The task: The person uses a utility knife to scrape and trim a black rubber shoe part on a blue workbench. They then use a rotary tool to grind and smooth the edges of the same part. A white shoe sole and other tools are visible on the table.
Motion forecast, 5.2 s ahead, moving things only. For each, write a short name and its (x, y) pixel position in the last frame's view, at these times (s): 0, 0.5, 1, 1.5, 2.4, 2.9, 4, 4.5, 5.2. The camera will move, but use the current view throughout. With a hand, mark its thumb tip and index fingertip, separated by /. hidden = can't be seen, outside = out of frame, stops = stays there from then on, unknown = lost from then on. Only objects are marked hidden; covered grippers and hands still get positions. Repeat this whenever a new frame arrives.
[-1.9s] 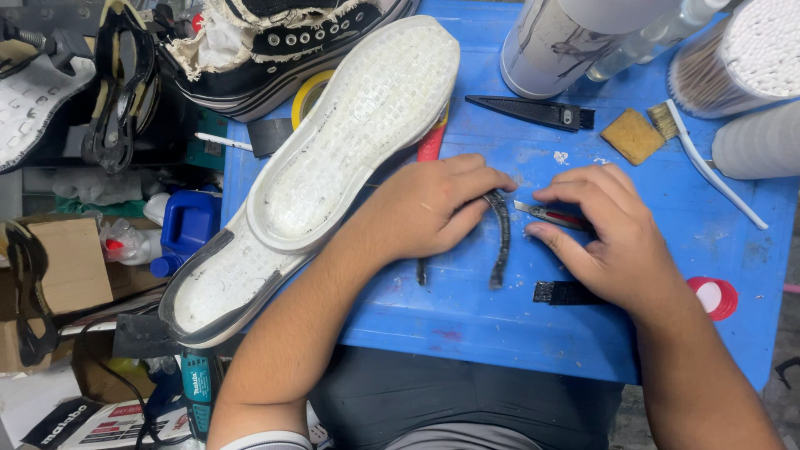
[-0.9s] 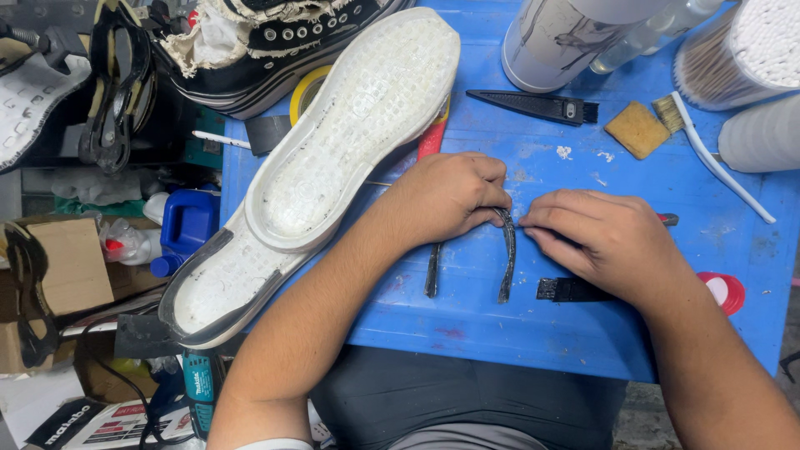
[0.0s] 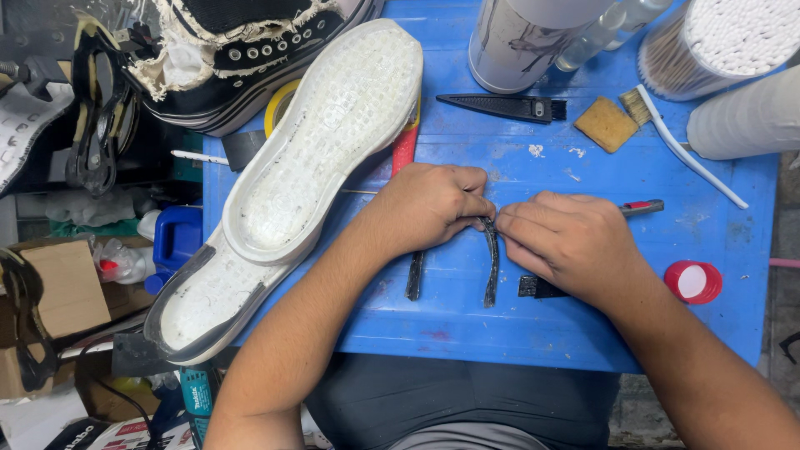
black U-shaped rubber shoe part: (488, 230) (489, 230) (488, 226) (488, 227) (484, 227) (484, 233) (479, 231) (479, 230) (469, 201)
red and black utility knife: (588, 214) (585, 219) (585, 223) (584, 235) (583, 228) (584, 239) (581, 240) (587, 242) (600, 234)
left hand: (476, 222)/(491, 212) (479, 219)/(491, 213) (480, 215)/(490, 210) (477, 216)/(491, 207) (478, 239)/(486, 210) (476, 236)/(483, 218) (478, 234)/(478, 217) (477, 235)/(478, 216) (459, 206)/(466, 181)
right hand: (507, 245)/(505, 226) (508, 246)/(503, 225) (509, 239)/(510, 225) (506, 248)/(508, 234) (509, 252)/(504, 233) (508, 267)/(503, 249) (508, 271)/(500, 251) (518, 295)/(504, 275) (543, 235)/(548, 225)

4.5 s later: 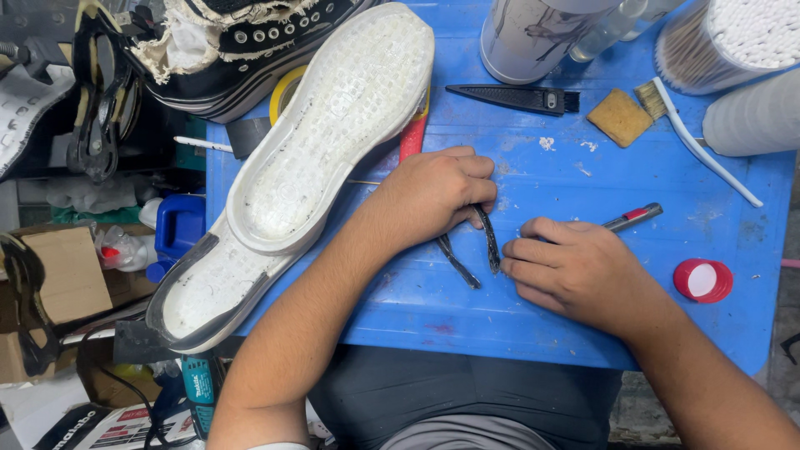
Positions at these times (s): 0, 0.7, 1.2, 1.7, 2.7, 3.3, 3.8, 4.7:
black U-shaped rubber shoe part: (482, 220) (473, 191) (502, 195) (512, 180) (521, 174) (519, 172) (518, 178) (515, 178)
red and black utility knife: (592, 234) (607, 226) (605, 209) (595, 203) (582, 183) (576, 185) stops
left hand: (481, 225)/(481, 206) (462, 195)/(471, 170) (500, 180)/(505, 177) (510, 184)/(523, 150) (520, 185)/(523, 166) (515, 180)/(521, 164) (516, 184)/(525, 166) (512, 179)/(521, 163)
right hand: (520, 286)/(507, 266) (548, 227)/(553, 216) (565, 191)/(576, 177) (551, 195)/(557, 180) (540, 183)/(542, 142) (532, 180)/(536, 135) (536, 168)/(541, 139) (531, 171)/(533, 142)

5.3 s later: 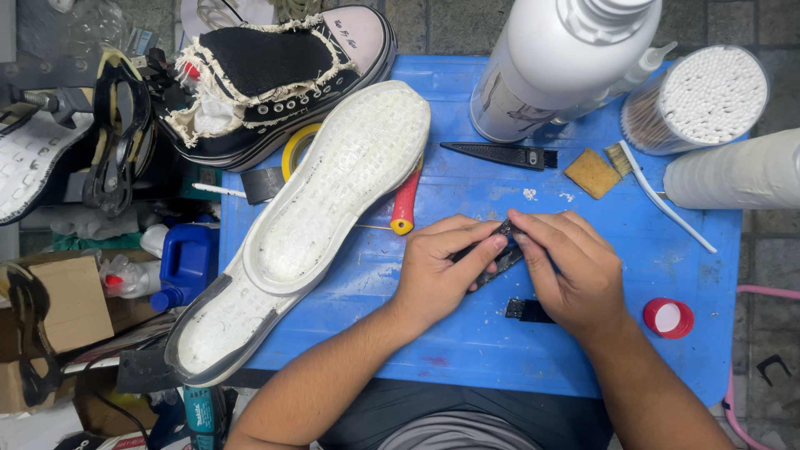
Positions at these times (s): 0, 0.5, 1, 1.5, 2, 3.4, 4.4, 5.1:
left hand: (500, 243)/(506, 229) (500, 242)/(506, 226) (498, 243)/(506, 227) (500, 243)/(508, 227) (497, 243)/(507, 225) (501, 246)/(507, 218) (502, 253)/(514, 210) (499, 255)/(509, 220)
right hand: (518, 234)/(515, 211) (517, 236)/(514, 211) (519, 236)/(513, 211) (520, 233)/(517, 212) (519, 236)/(515, 213) (514, 245)/(515, 205) (518, 246)/(531, 189) (520, 237)/(525, 192)

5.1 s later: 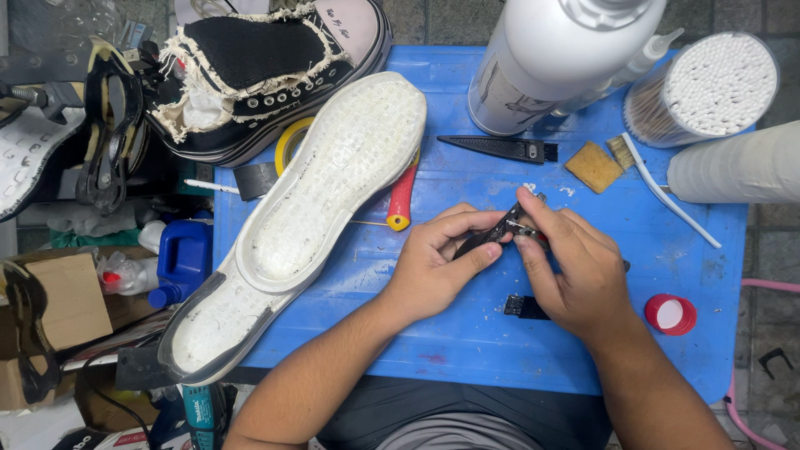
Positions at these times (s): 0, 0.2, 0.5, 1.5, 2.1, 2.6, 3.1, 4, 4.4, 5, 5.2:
left hand: (497, 252)/(507, 216) (497, 253)/(509, 216) (500, 252)/(511, 213) (496, 249)/(506, 205) (495, 256)/(507, 200) (497, 263)/(511, 209) (495, 256)/(505, 199) (482, 226)/(491, 202) (480, 219)/(491, 198) (471, 211)/(484, 192) (480, 222)/(493, 203)
right hand: (518, 234)/(523, 188) (519, 236)/(523, 190) (520, 234)/(522, 193) (509, 246)/(523, 187) (506, 247)/(523, 186) (520, 230)/(519, 203) (510, 247)/(512, 209) (513, 242)/(514, 221) (507, 249)/(506, 233) (495, 257)/(502, 248) (507, 239)/(513, 229)

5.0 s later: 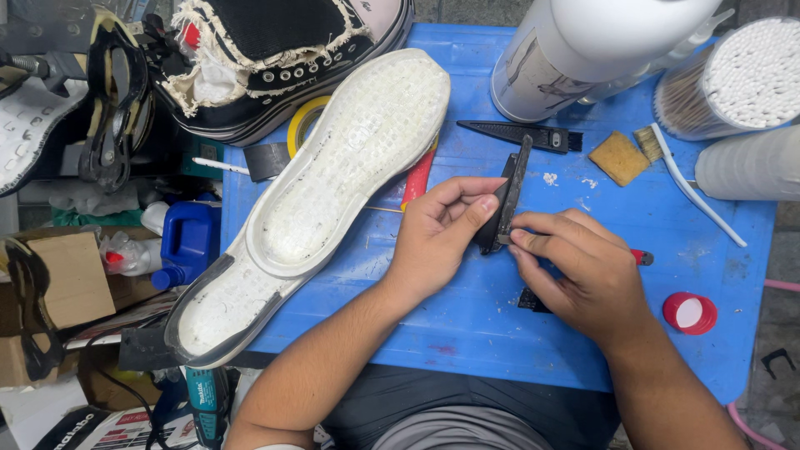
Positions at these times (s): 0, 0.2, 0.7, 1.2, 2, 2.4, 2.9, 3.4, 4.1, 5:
black U-shaped rubber shoe part: (504, 214) (510, 226) (509, 224) (510, 221) (510, 197) (517, 204) (501, 200) (491, 195) (482, 210) (504, 228)
red and black utility knife: (575, 249) (585, 241) (586, 244) (586, 247) (565, 251) (570, 247) (569, 259) (565, 254) (571, 236) (596, 239)
left hand: (489, 202)/(503, 183) (499, 214)/(513, 194) (497, 214)/(511, 192) (495, 212)/(508, 191) (499, 227)/(505, 181) (504, 224)/(511, 194) (492, 221)/(483, 210) (469, 198)/(471, 178) (440, 217)/(460, 211) (474, 271)/(491, 273)
right hand: (514, 251)/(522, 242) (527, 232)/(535, 222) (522, 240)/(531, 231) (520, 250)/(529, 239) (522, 242)/(529, 230) (529, 232)/(537, 221) (520, 259)/(531, 240) (521, 239)/(528, 227) (531, 223)/(537, 208) (558, 221)/(566, 213)

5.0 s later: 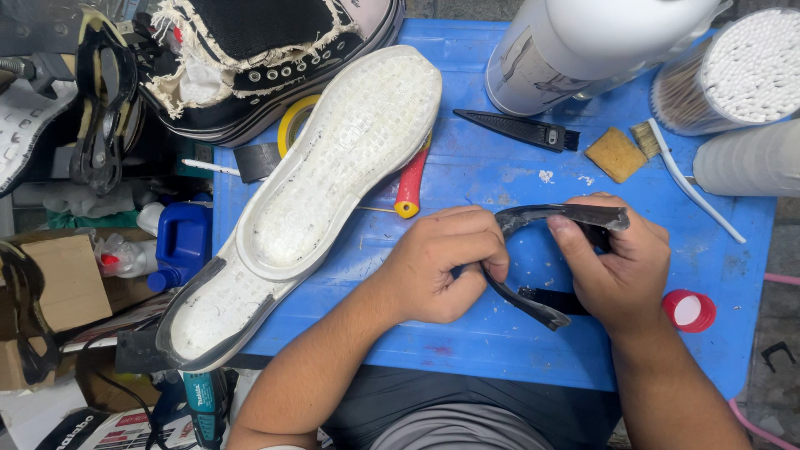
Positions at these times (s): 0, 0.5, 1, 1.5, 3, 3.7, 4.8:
black U-shaped rubber shoe part: (502, 228) (503, 241) (482, 234) (487, 234) stops
red and black utility knife: (596, 238) (584, 240) (580, 240) (571, 241) (600, 229) (586, 238) (561, 240)
left hand: (473, 271)/(490, 274) (511, 235)/(517, 210) (490, 223)/(499, 197) (489, 223)/(499, 197) (495, 223)/(505, 200) (495, 223)/(510, 199) (498, 233)/(513, 208)
right hand: (557, 219)/(566, 212) (544, 228)/(546, 219) (546, 227)/(556, 214) (541, 233)/(540, 218) (595, 208)/(590, 190) (568, 220)/(560, 207) (535, 234)/(537, 210)

